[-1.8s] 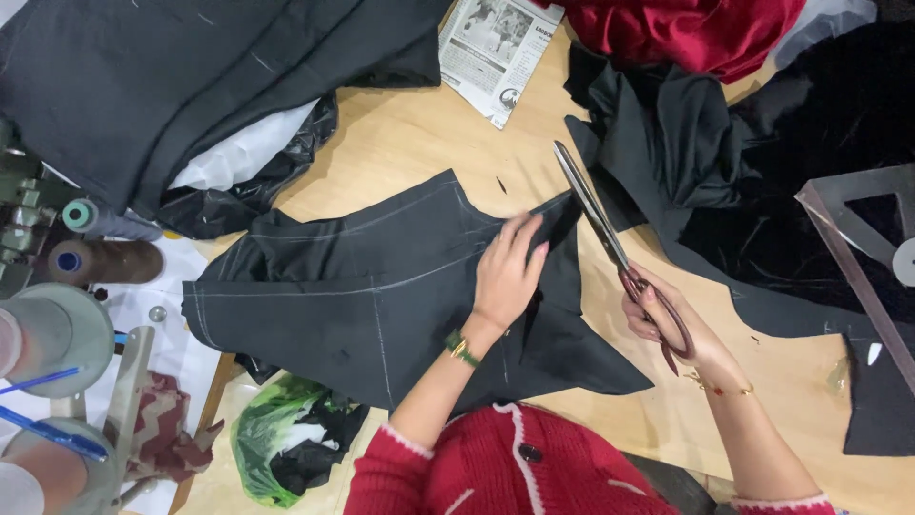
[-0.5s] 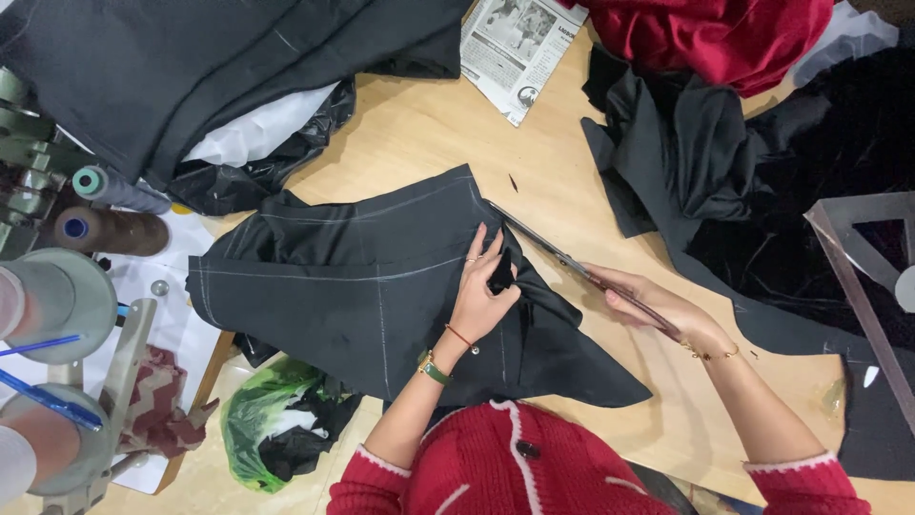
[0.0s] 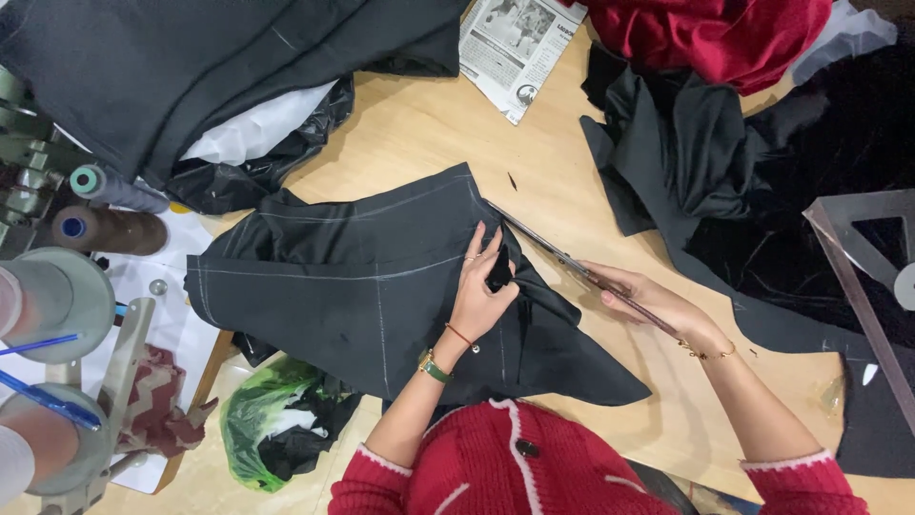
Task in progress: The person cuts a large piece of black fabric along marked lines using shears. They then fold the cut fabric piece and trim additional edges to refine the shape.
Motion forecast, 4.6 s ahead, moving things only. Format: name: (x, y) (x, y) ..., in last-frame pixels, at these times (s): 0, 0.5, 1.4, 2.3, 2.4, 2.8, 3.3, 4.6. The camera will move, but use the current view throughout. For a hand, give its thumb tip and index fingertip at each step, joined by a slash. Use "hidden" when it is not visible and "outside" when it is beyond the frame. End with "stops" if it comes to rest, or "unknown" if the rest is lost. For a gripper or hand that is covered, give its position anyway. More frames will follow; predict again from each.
large tailor's shears with dark red handles: (585, 273) (578, 276) (571, 290) (562, 290) (563, 290) (568, 288) (640, 269) (518, 272)
left hand: (511, 286)/(513, 279) (510, 286)/(512, 279) (506, 284)/(507, 276) (504, 283)/(505, 275) (505, 283)/(505, 275) (512, 285)/(510, 263) (518, 243)/(508, 201) (464, 202)/(464, 200)
right hand: (595, 289)/(581, 261) (594, 287)/(570, 275) (585, 299)/(563, 286) (574, 304)/(558, 285) (571, 303)/(556, 285) (580, 297)/(564, 283) (642, 283)/(632, 259) (529, 287)/(516, 278)

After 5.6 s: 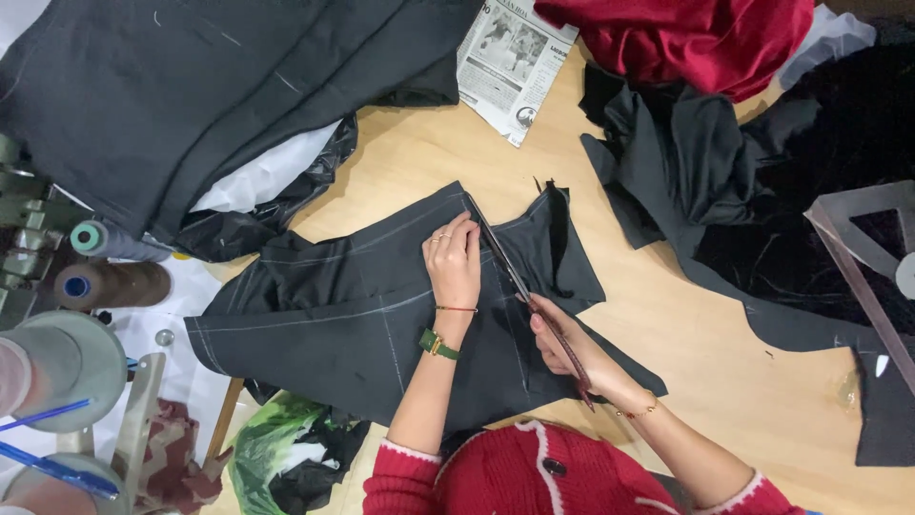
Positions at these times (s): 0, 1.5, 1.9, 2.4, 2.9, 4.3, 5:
large tailor's shears with dark red handles: (525, 295) (524, 294) (525, 294) (623, 271) (704, 272) outside outside
black fabric panel with chalk lines: (415, 308) (415, 308) (415, 308) (424, 306) (437, 292) (534, 247) (431, 270)
left hand: (476, 229)/(475, 228) (477, 229)/(477, 227) (478, 229)/(477, 228) (479, 244)/(459, 208) (502, 243)/(488, 201) (581, 329)/(540, 287) (415, 380)/(427, 346)
right hand: (529, 311)/(522, 298) (526, 306)/(518, 296) (525, 309)/(515, 300) (620, 277)/(607, 269) (679, 279)/(694, 251) outside (596, 316)/(590, 265)

